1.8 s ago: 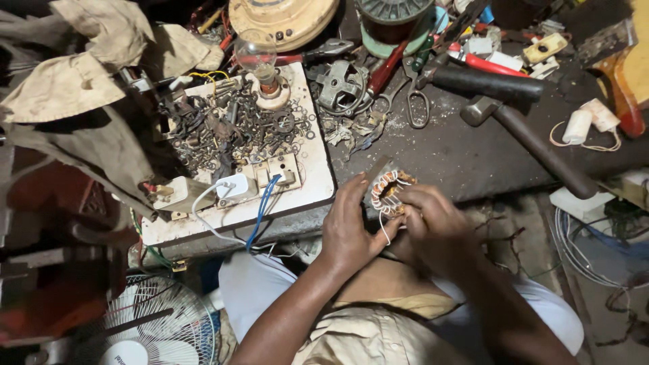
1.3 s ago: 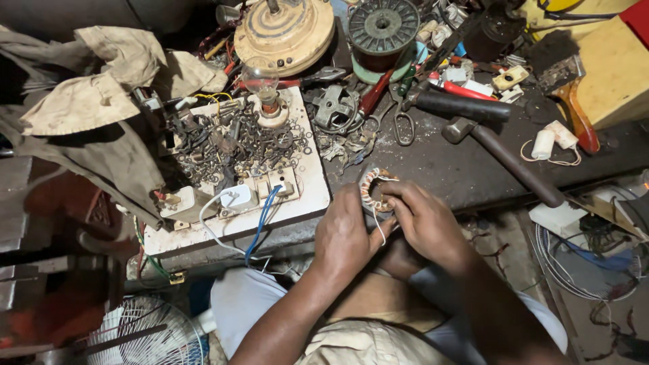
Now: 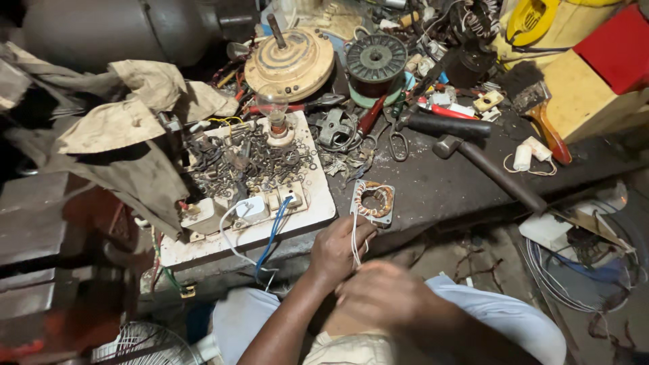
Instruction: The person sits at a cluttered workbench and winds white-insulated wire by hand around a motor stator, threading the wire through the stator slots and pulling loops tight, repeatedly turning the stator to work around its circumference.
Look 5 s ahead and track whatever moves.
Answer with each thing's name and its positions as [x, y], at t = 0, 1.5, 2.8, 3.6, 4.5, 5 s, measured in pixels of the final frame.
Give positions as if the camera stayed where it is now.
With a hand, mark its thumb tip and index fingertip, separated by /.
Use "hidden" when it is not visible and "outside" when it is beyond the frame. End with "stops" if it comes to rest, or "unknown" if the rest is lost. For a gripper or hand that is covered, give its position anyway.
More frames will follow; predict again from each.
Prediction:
left hand: [366, 239]/[372, 226] [359, 232]/[370, 195] [373, 229]/[370, 200] [367, 231]/[366, 201] [368, 223]/[362, 192] [369, 225]/[363, 193]
right hand: [365, 310]/[352, 302] [387, 238]/[390, 233] [386, 245]/[387, 241] [386, 258]/[383, 257] [380, 243]/[371, 241] [381, 263]/[373, 263]

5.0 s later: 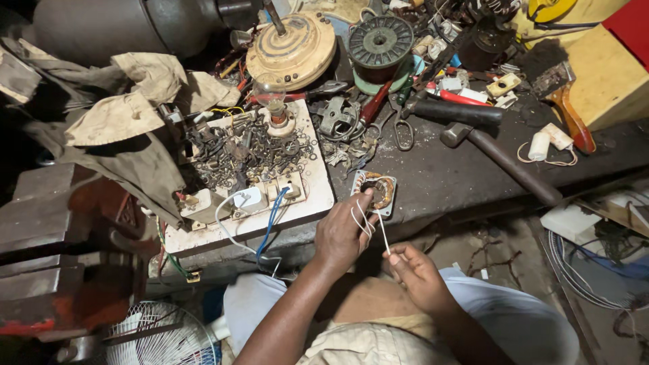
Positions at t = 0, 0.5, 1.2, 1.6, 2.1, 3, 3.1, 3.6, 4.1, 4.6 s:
thin white winding wire: [369, 224] [370, 226] [368, 234] [371, 235] [369, 238] [348, 239] [368, 227] [373, 222] [376, 209] [367, 223]
left hand: [376, 219]/[368, 187] [376, 220]/[368, 188] [371, 222]/[362, 193] [371, 222]/[362, 193] [370, 223]/[361, 194] [366, 227]/[358, 198] [364, 229]/[357, 200] [362, 238]/[355, 207] [371, 242]/[364, 207] [371, 232]/[365, 206]
right hand: [390, 257]/[382, 256] [392, 273]/[384, 271] [383, 288]/[377, 287] [399, 286]/[390, 282] [392, 298]/[384, 296] [361, 312]/[354, 310] [361, 327]/[354, 318] [325, 340]/[329, 332] [384, 275]/[387, 272] [385, 273]/[380, 263]

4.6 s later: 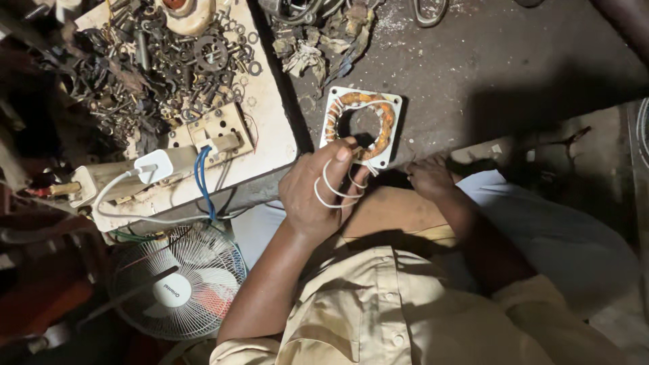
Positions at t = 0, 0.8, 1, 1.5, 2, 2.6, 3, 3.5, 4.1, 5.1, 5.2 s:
square motor stator with copper coils: [361, 126] [362, 126] [362, 127] [362, 123] [367, 107] stops
thin white winding wire: [337, 191] [332, 189] [333, 189] [337, 191] [354, 177] stops
white charging cable: [132, 217] [132, 217] [132, 217] [132, 217] [132, 217] [168, 223] [146, 260] [196, 243] [183, 309] [236, 190] [238, 190]
left hand: [364, 167]/[343, 146] [369, 166]/[350, 144] [369, 167]/[350, 148] [368, 162]/[352, 141] [349, 216]/[358, 198] [224, 193]/[210, 187] [206, 216]/[203, 211] [226, 244]/[212, 202] [262, 330]/[274, 303] [212, 276]/[201, 259] [219, 270]/[200, 250]
right hand: [401, 176]/[395, 164] [396, 171]/[391, 164] [396, 171]/[397, 158] [391, 180]/[386, 162] [386, 216]/[380, 204] [363, 229]/[355, 211] [256, 252]/[233, 224] [299, 227]/[289, 222] [294, 295]/[266, 283] [389, 233]/[376, 210] [403, 223]/[393, 199]

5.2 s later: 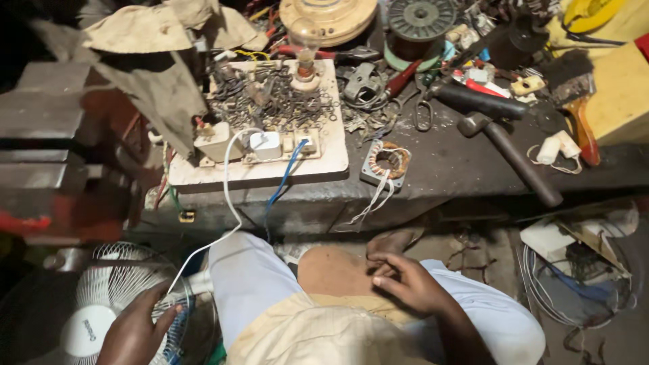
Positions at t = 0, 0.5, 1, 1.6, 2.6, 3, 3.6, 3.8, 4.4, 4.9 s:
thin white winding wire: [375, 199] [375, 199] [383, 186] [384, 183] [385, 194] [390, 196] [417, 206] [413, 205] [403, 219] [410, 232]
white charging cable: [238, 225] [246, 204] stops
left hand: [182, 304]/[167, 280] [346, 240]/[338, 219] [385, 194]/[368, 192] [374, 192]/[367, 193] [365, 195]/[376, 184] [362, 221]/[372, 199] [370, 198]/[367, 180] [377, 191]/[374, 168] [387, 189]/[384, 160] [383, 190]/[377, 160]
right hand: [377, 281]/[370, 261] [385, 237]/[388, 223] [383, 211]/[390, 205] [383, 206]/[389, 206] [388, 243]/[381, 239] [419, 278]/[412, 274] [472, 312]/[441, 311] [470, 300]/[450, 313] [481, 332]/[469, 339] outside

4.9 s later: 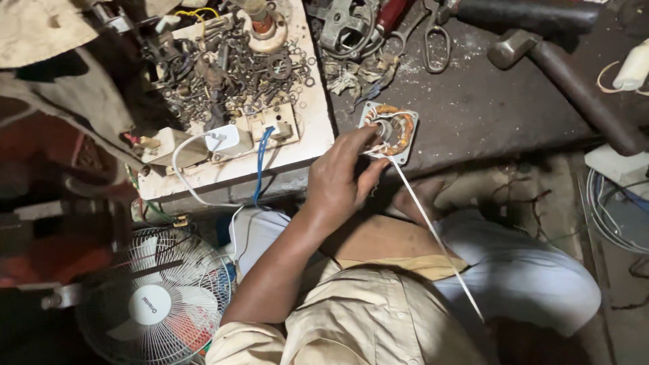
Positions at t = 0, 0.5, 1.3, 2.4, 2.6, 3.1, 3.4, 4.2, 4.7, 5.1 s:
thin white winding wire: [421, 208] [427, 218] [347, 196] [374, 148] [385, 157] [383, 196] [384, 174] [391, 178] [390, 183] [391, 190]
left hand: [385, 160]/[372, 125] [384, 157]/[369, 124] [328, 271]/[332, 256] [322, 147]/[343, 148] [355, 158]/[374, 153] [340, 354]/[357, 321] [365, 177]/[366, 136] [374, 154]/[381, 107] [374, 162]/[389, 112] [377, 160]/[390, 113]
right hand: [571, 359]/[550, 360] [547, 308]/[536, 305] [385, 177]/[399, 169] [391, 174]/[400, 175] [391, 178]/[404, 177] [394, 181]/[398, 186] [392, 182]/[394, 190] [401, 196]/[408, 207] [400, 197]/[408, 208] [401, 201]/[402, 211]

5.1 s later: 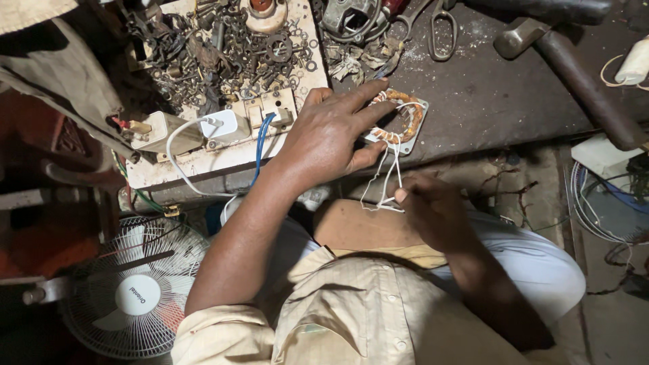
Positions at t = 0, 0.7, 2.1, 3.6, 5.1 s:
square motor stator with copper coils: [398, 121] [397, 109] [398, 111] [390, 107] [390, 107]
thin white winding wire: [389, 180] [414, 175] [411, 168] [402, 163] [385, 150]
left hand: [377, 149]/[393, 101] [381, 135]/[387, 81] [378, 141]/[384, 82] [390, 185]/[393, 173] [375, 181]/[383, 155]
right hand: [400, 192]/[400, 201] [454, 300]/[462, 298] [477, 235]/[482, 219] [410, 182]/[410, 187] [390, 175]/[399, 165]

